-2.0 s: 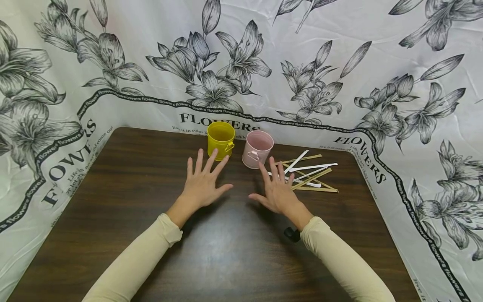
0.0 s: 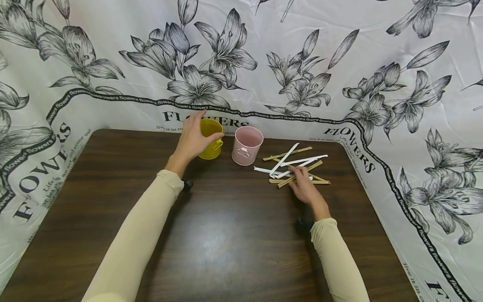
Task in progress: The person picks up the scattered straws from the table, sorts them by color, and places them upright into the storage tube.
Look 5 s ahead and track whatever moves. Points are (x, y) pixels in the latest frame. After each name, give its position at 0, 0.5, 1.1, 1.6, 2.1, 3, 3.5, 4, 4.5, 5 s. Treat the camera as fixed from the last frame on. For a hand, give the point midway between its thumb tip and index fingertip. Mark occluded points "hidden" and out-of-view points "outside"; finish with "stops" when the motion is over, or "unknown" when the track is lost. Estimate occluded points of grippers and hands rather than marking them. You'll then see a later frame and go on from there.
white paper-wrapped straw: (291, 171) (294, 172) (299, 176) (302, 175) (297, 169) (276, 161) (290, 149) (298, 139) (277, 122) (242, 116)
brown paper-wrapped straw: (300, 174) (300, 174) (302, 178) (303, 176) (302, 169) hidden hidden (278, 201) stops
right hand: (285, 176) (285, 178) (286, 178) (287, 177) (284, 164) (271, 158) (296, 143) (303, 134) (288, 115) (249, 110)

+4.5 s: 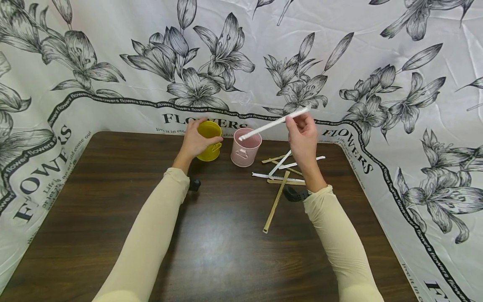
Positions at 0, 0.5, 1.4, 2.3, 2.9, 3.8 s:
white paper-wrapped straw: (275, 123) (240, 118) (220, 135) stops
right hand: (285, 116) (247, 111) (245, 124) (291, 172) (286, 179) (284, 176)

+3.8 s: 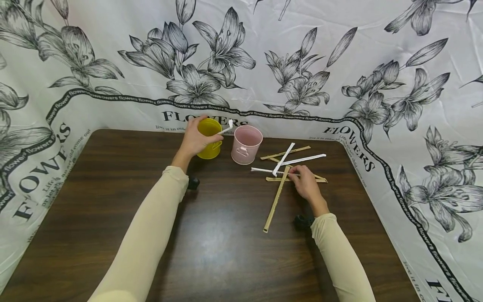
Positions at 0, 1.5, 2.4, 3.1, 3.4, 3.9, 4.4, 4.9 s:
white paper-wrapped straw: (280, 172) (297, 132) (313, 130) (272, 110) (254, 108) (240, 112) (220, 126) (221, 130)
white paper-wrapped straw: (284, 159) (291, 152) (253, 190) stops
right hand: (285, 174) (300, 147) (288, 136) (254, 110) (237, 109) (224, 115) (227, 116) (246, 141)

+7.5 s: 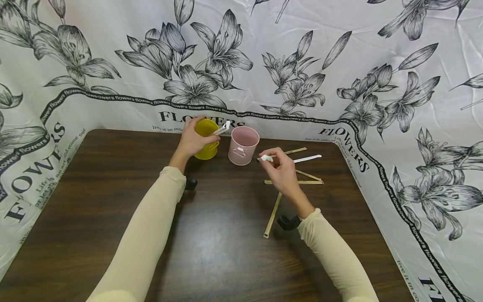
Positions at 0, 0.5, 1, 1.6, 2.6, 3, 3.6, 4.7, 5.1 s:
white paper-wrapped straw: (266, 159) (262, 135) (257, 117) (237, 114) (216, 130) stops
white paper-wrapped straw: (299, 160) (299, 160) (299, 160) (299, 160) (299, 160) (299, 160) (299, 160) (299, 156) (295, 137)
right hand: (256, 158) (252, 139) (244, 116) (226, 115) (241, 128) (271, 149) (285, 158) (278, 157) (284, 134)

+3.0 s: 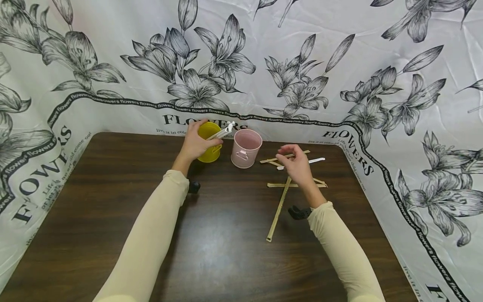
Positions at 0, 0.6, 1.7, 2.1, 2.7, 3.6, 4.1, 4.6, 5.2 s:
white paper-wrapped straw: (312, 161) (301, 163) (301, 159) (298, 140) (273, 133) (234, 121) (223, 124) (219, 131) (219, 131)
right hand: (274, 151) (288, 161) (281, 159) (287, 137) (284, 120) (241, 112) (226, 116) (225, 118) (260, 172)

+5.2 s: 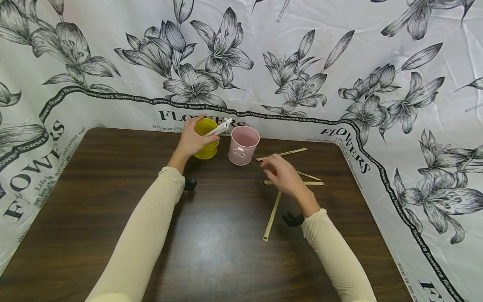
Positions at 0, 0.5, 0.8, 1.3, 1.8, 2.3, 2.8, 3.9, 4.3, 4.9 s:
brown paper-wrapped straw: (275, 206) (277, 206) (275, 204) (274, 205) (271, 201) (272, 202) (273, 203) (277, 194) (287, 165) (304, 140)
left hand: (206, 125) (206, 126) (203, 124) (224, 126) (264, 136) (247, 133) stops
right hand: (258, 170) (267, 203) (268, 204) (268, 203) (266, 203) (265, 202) (264, 203) (267, 195) (274, 167) (288, 137)

